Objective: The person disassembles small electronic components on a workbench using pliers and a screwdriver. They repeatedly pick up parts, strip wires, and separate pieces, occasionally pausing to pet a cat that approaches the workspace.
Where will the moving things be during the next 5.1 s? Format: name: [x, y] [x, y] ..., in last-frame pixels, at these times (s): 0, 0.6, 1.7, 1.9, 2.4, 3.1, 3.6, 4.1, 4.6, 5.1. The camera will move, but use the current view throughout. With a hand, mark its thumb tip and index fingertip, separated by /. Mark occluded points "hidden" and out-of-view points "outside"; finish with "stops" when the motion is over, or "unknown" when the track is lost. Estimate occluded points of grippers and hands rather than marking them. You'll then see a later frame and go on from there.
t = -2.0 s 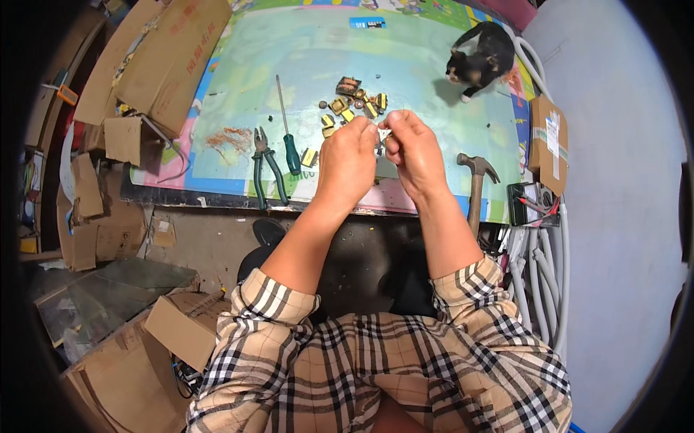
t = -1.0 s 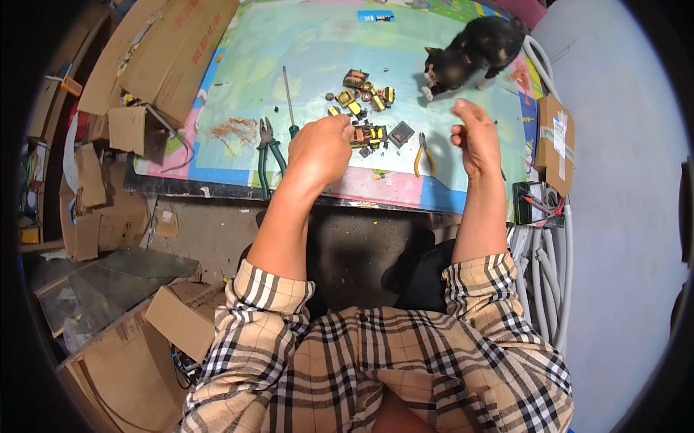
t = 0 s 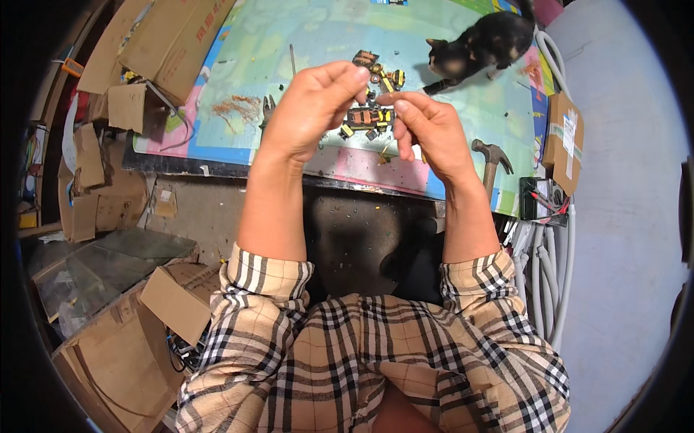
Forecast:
thin copper wire strand: [375, 91] hidden [429, 110] [418, 89] [444, 110] [378, 88] [354, 117] [373, 95] [391, 100] [409, 105]
tiny yellow-taped coil bobbin: [391, 104] hidden hidden hidden hidden [392, 111] [355, 133] [401, 110] hidden hidden
left hand: [366, 68]/[359, 98] [410, 93]/[403, 96] [405, 117]/[392, 135] [385, 85]/[387, 111] [422, 111]/[430, 136] [324, 54]/[356, 48] [311, 48]/[340, 65] [328, 67]/[342, 82] [429, 119]/[424, 135] [401, 117]/[395, 136]
right hand: [398, 103]/[381, 103] [390, 107]/[379, 120] [483, 84]/[468, 91] [479, 85]/[461, 89] [495, 89]/[474, 85] [402, 95]/[389, 97] [346, 152]/[344, 122] [403, 106]/[398, 126] [417, 98]/[412, 114] [429, 85]/[418, 93]

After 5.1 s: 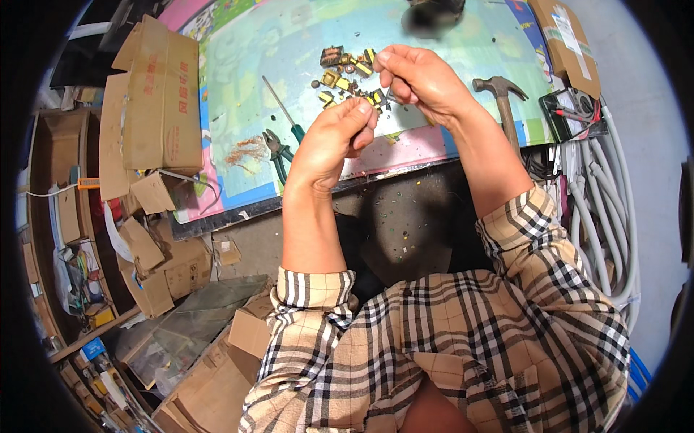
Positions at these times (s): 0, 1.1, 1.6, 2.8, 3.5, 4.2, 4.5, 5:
thin copper wire strand: [371, 87] [333, 135] [365, 88] [343, 104] [348, 108] [334, 119] [348, 110] [323, 129]
tiny yellow-taped coil bobbin: hidden hidden [374, 90] hidden [353, 109] [341, 120] stops
left hand: [368, 102]/[372, 123] [300, 82]/[314, 97] [349, 92]/[372, 97] [337, 102]/[342, 117] [346, 107]/[349, 117] [324, 118]/[332, 132] [355, 130]/[350, 136] [319, 117]/[328, 135]
right hand: [381, 56]/[377, 69] [350, 163]/[363, 169] [374, 63]/[364, 68] [375, 109]/[341, 86] [361, 105]/[367, 128] [353, 128]/[356, 131] [354, 93]/[350, 112] [336, 123]/[337, 145]

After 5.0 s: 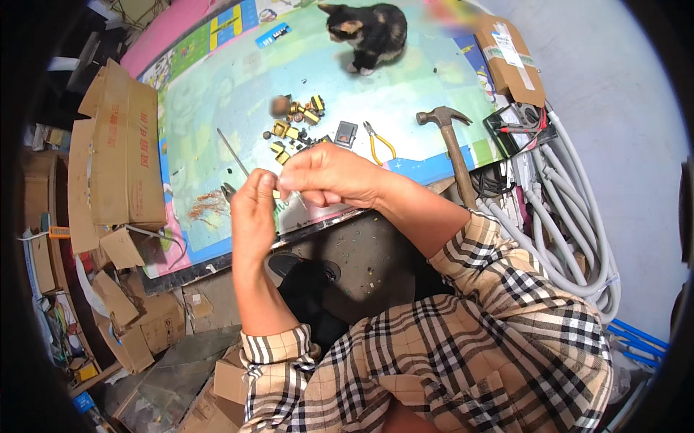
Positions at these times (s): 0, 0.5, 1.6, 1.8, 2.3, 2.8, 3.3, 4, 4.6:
thin copper wire strand: [275, 184] [281, 175] [274, 168] [277, 168] [272, 174] [267, 180] [287, 172] stops
left hand: [271, 173]/[281, 188] [269, 169]/[277, 185] [258, 165]/[267, 171] [261, 158]/[280, 162] [281, 158]/[304, 166] [233, 154]/[257, 158] [282, 173]/[287, 188] stops
right hand: [286, 179]/[289, 199] [295, 179]/[295, 194] [300, 173]/[300, 173] [293, 171]/[293, 177] [298, 174]/[291, 168] [298, 182]/[304, 192] [306, 167]/[291, 162] [304, 175]/[297, 164] [299, 180]/[293, 164]

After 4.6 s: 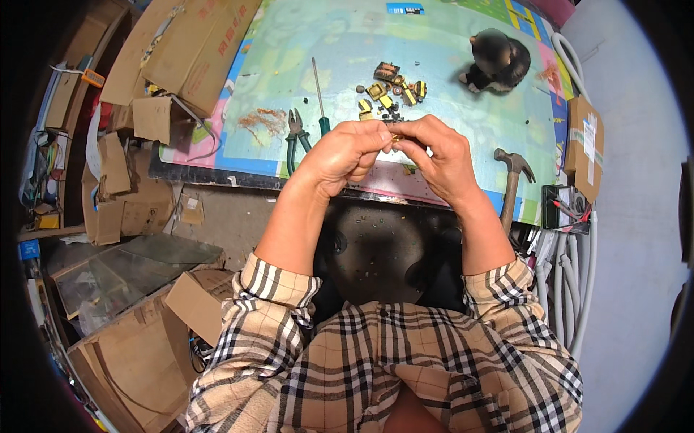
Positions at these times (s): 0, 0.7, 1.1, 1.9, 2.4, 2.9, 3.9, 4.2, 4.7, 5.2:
thin copper wire strand: [391, 136] [397, 136] [419, 132] [256, 136] hidden hidden hidden hidden hidden hidden
tiny yellow-taped coil bobbin: [397, 139] [403, 137] [439, 124] hidden hidden hidden hidden hidden hidden hidden
small black transformer piece: hidden hidden hidden hidden hidden hidden hidden hidden [410, 102] [414, 116]
left hand: [387, 131]/[382, 146] [393, 137]/[389, 150] [397, 140]/[395, 139] [249, 129]/[253, 128] [353, 116]/[353, 118] [359, 135]/[354, 135] [373, 115]/[372, 111] [373, 114]/[369, 111] [406, 97]/[406, 100] [412, 108]/[411, 115]
right hand: [398, 144]/[400, 128] [410, 139]/[407, 129] [445, 115]/[443, 124] [447, 115]/[442, 122] [449, 119]/[447, 121] [450, 145]/[453, 139] [436, 151]/[438, 143] [435, 150]/[438, 144] [438, 117]/[442, 106] [447, 118]/[448, 105]

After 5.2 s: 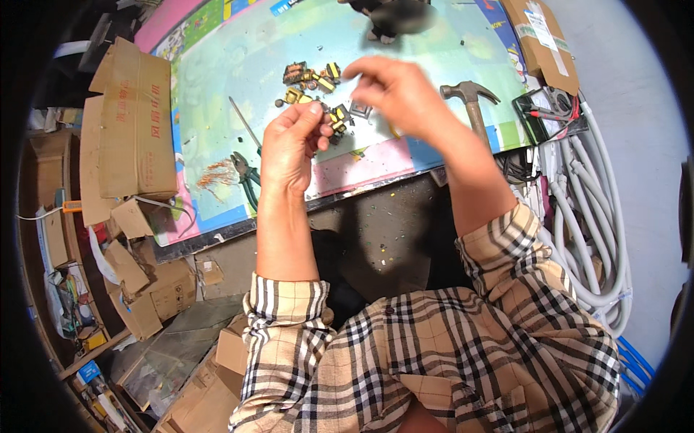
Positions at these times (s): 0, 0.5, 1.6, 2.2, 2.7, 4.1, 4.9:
yellow-handled cutting pliers: hidden [394, 107] [331, 113] [330, 115] [329, 120] [328, 119] [322, 125]
small black transformer piece: [324, 109] [322, 107] [288, 108] [295, 109] [293, 111] [293, 106] [287, 107]
left hand: [317, 103]/[321, 110] [316, 106]/[320, 106] [282, 110]/[285, 104] [287, 109]/[290, 106] [285, 110]/[288, 112] [292, 111]/[290, 107] [281, 108]/[279, 105]
right hand: [358, 92]/[353, 78] [390, 123]/[411, 104] [336, 121]/[337, 112] [339, 124]/[343, 103] [344, 124]/[346, 110] [331, 126]/[339, 117] [318, 130]/[333, 128]

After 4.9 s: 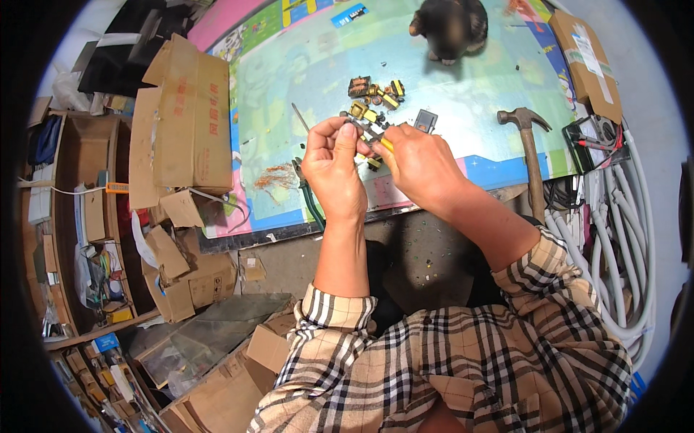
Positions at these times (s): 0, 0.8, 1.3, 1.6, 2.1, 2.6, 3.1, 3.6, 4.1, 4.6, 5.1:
yellow-handled cutting pliers: [385, 144] [387, 159] [390, 142] [391, 143] [389, 146] [384, 153] [385, 158] [384, 166] [384, 173] [382, 182] [389, 172]
small black transformer piece: [354, 124] [344, 131] [354, 130] [359, 131] [355, 136] [352, 139] [350, 142] [346, 149] [345, 155] [339, 155] [343, 142]
left hand: [348, 125]/[346, 122] [330, 132]/[343, 124] [343, 133]/[346, 129] [351, 134]/[354, 130] [349, 136]/[352, 132] [346, 140]/[346, 141] [345, 143]/[345, 142] [341, 149]/[343, 150] [344, 157]/[341, 157] [332, 157]/[338, 153] [331, 146]/[340, 140]
right hand: [381, 148]/[395, 147] [373, 166]/[384, 186] [392, 148]/[396, 138] [401, 146]/[403, 136] [396, 149]/[403, 143] [381, 159]/[395, 154] [377, 168]/[390, 167] [372, 178]/[391, 182] [373, 186]/[392, 184] [367, 191]/[380, 206] [375, 174]/[386, 201]

